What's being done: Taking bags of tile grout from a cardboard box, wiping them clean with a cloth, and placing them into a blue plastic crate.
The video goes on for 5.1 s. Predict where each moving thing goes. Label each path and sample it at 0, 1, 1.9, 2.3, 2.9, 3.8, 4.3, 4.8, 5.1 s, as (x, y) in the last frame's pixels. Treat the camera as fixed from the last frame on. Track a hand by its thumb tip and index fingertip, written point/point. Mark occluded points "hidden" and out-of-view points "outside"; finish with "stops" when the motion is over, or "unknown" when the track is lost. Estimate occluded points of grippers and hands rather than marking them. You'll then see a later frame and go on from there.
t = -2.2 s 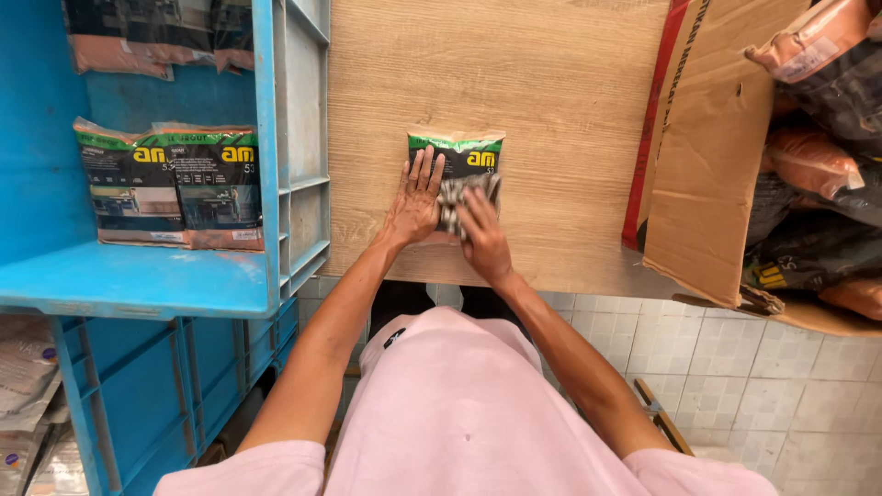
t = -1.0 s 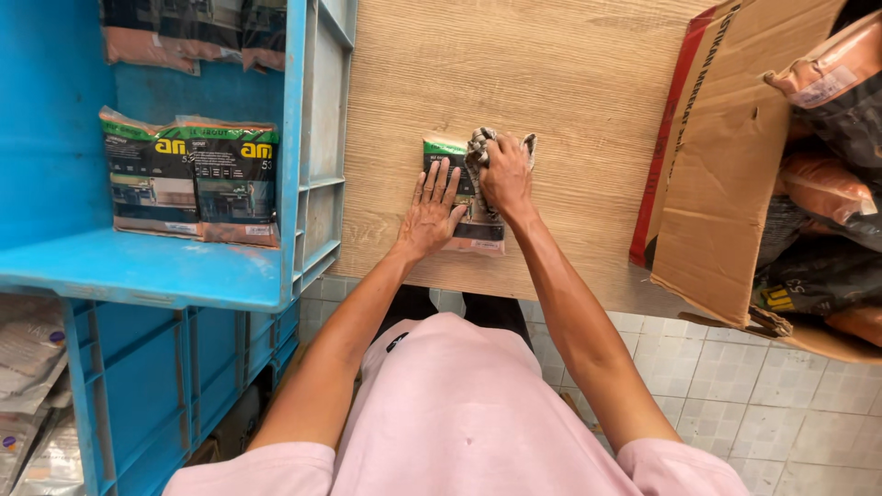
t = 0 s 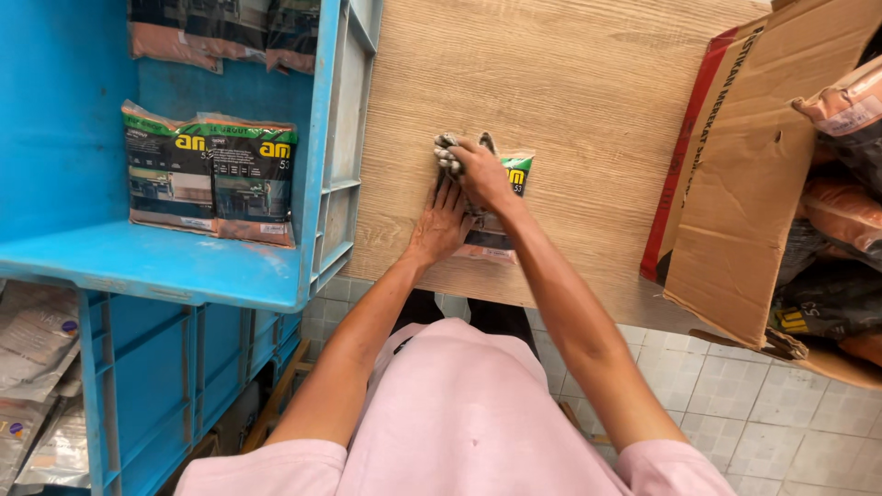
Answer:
checkered cloth: (462, 156) (517, 206) (471, 170) (492, 213) (483, 216) (432, 230) (505, 195) (461, 168) (458, 195)
left hand: (477, 215)/(470, 185) (480, 214)/(474, 177) (454, 224)/(443, 189) (452, 172)/(463, 147) (460, 165)/(480, 150) (455, 166)/(478, 148) (457, 236)/(449, 205) (448, 247)/(455, 224) (446, 249)/(452, 228)
right hand: (465, 174)/(446, 149) (514, 223)/(511, 193) (473, 198)/(463, 164) (484, 237)/(480, 206) (463, 232)/(469, 209) (424, 247)/(416, 231) (492, 208)/(497, 181) (446, 187)/(450, 164) (443, 217)/(442, 200)

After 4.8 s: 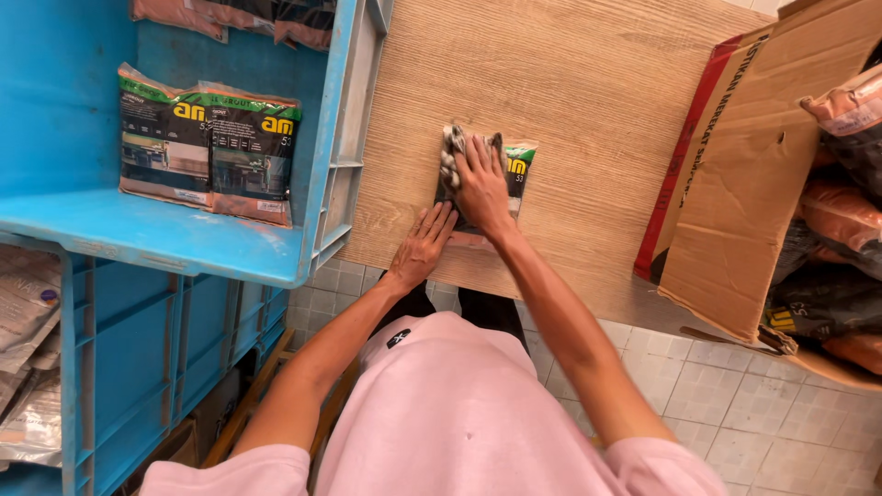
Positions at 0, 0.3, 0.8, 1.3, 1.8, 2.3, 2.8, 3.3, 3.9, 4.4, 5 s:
flat black and green grout bag: (481, 193) (481, 193) (481, 193) (483, 191) (484, 195) (512, 240) (534, 239) (251, 141) (271, 144) (303, 139) (322, 164)
checkered cloth: (466, 158) (462, 185) (558, 191) (559, 206) stops
left hand: (449, 237)/(457, 213) (447, 238)/(454, 217) (437, 221)/(447, 196) (432, 186)/(478, 159) (423, 197)/(473, 163) (494, 228)/(519, 221) (514, 246)/(540, 235) (231, 166)/(242, 145) (274, 143)/(286, 151) (255, 134)/(275, 70) (265, 150)/(262, 70)
right hand: (450, 177)/(455, 154) (447, 206)/(446, 189) (549, 217)/(549, 182) (501, 208)/(520, 207) (486, 214)/(504, 189) (516, 277)/(530, 230) (547, 286)/(556, 233) (277, 216)/(318, 109) (242, 175)/(316, 147) (279, 139)/(285, 100) (319, 140)/(321, 122)

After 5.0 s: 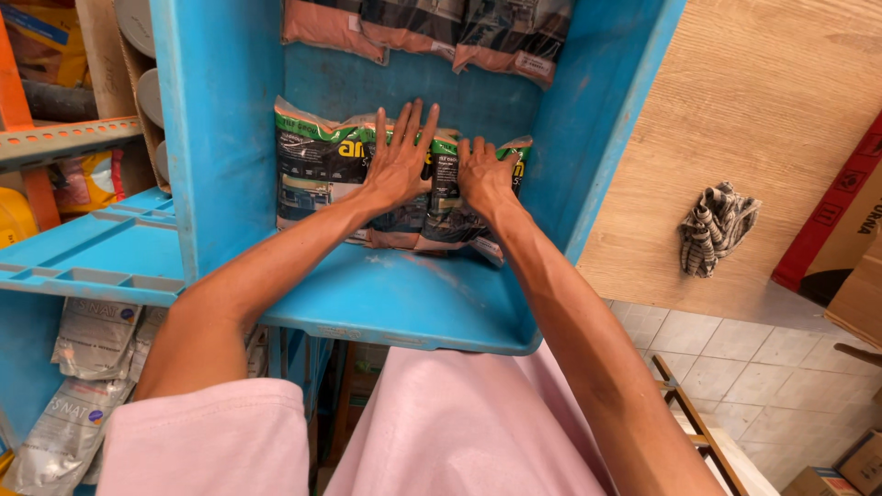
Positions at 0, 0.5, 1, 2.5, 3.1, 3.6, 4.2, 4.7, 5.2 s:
flat black and green grout bag: (473, 193) (478, 202) (472, 200) (505, 237) stops
crumpled black and orange grout bag: outside outside outside outside outside outside outside outside (650, 222)
left hand: (422, 186)/(436, 109) (460, 226)/(464, 158) (474, 219)/(493, 184) outside outside outside outside outside (623, 239)/(710, 181)
right hand: (470, 167)/(468, 144) (470, 241)/(476, 202) (482, 261)/(480, 232) outside outside outside outside outside (689, 269)/(687, 253)

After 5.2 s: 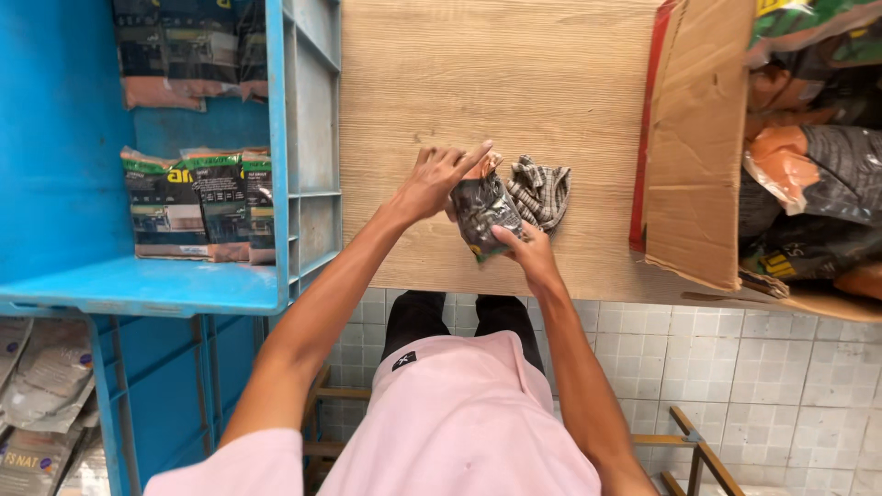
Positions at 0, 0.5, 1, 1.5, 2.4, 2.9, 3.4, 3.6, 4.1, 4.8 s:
crumpled black and orange grout bag: (484, 207) (470, 194) (469, 192) (471, 191) (439, 195) (447, 202) (451, 205) (451, 205) (450, 206) (444, 201)
left hand: (448, 221)/(484, 146) (454, 196)/(443, 178) (465, 196)/(466, 169) (461, 202)/(459, 169) (421, 204)/(448, 180) (466, 219)/(451, 191) (452, 179)/(422, 176) (449, 178)/(421, 177) (442, 176)/(418, 174) (435, 211)/(443, 193)
right hand: (485, 228)/(496, 219) (477, 230)/(497, 209) (468, 206)/(473, 178) (476, 214)/(488, 185) (460, 221)/(474, 182) (458, 256)/(478, 251) (441, 209)/(464, 197) (448, 186)/(464, 185) (439, 184)/(465, 176) (444, 216)/(446, 192)

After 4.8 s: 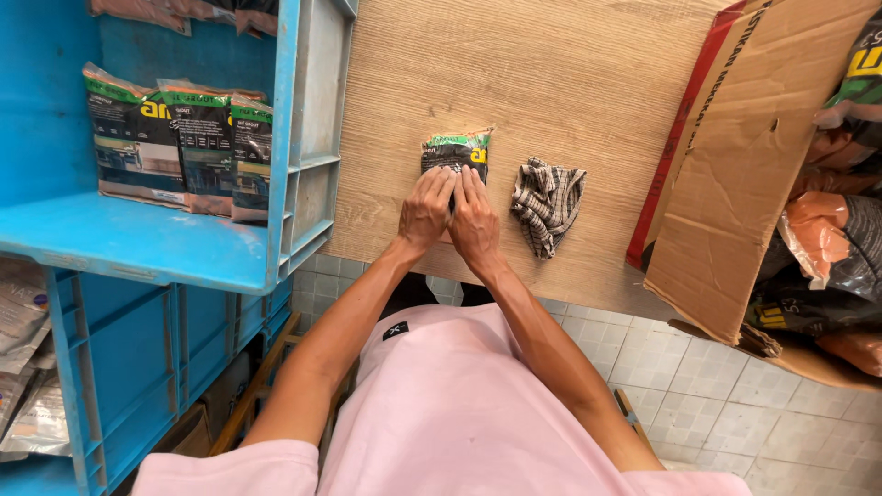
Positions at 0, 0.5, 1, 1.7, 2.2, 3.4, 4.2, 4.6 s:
left hand: (442, 194)/(454, 176) (424, 137)/(419, 148) (418, 131)/(416, 141) (415, 130)/(419, 142) (434, 221)/(428, 220) (460, 231)/(460, 229) (490, 187)/(501, 159) (486, 178)/(498, 151)
right hand: (451, 200)/(457, 175) (446, 216)/(460, 185) (480, 221)/(476, 229) (482, 238)/(479, 247) (485, 238)/(478, 248) (464, 211)/(463, 199) (488, 208)/(489, 208) (493, 210)/(493, 211)

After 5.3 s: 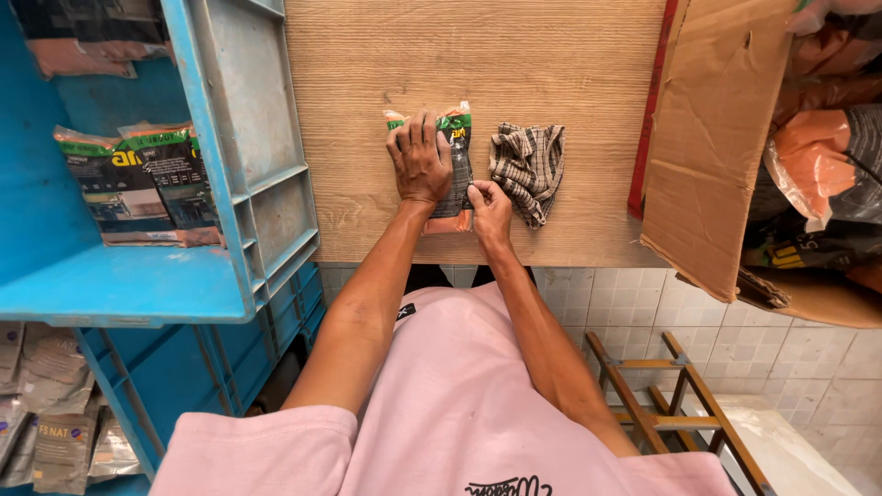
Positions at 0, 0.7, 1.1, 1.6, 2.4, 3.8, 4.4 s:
left hand: (439, 133)/(435, 112) (437, 137)/(438, 118) (424, 170)/(421, 150) (431, 171)/(435, 150) (408, 190)/(441, 141) (429, 179)/(440, 168) (427, 178)/(451, 177)
right hand: (470, 187)/(469, 183) (473, 171)/(469, 181) (446, 196)/(445, 170) (443, 191)/(437, 158) (406, 208)/(436, 177) (408, 207)/(433, 179) (413, 214)/(441, 182)

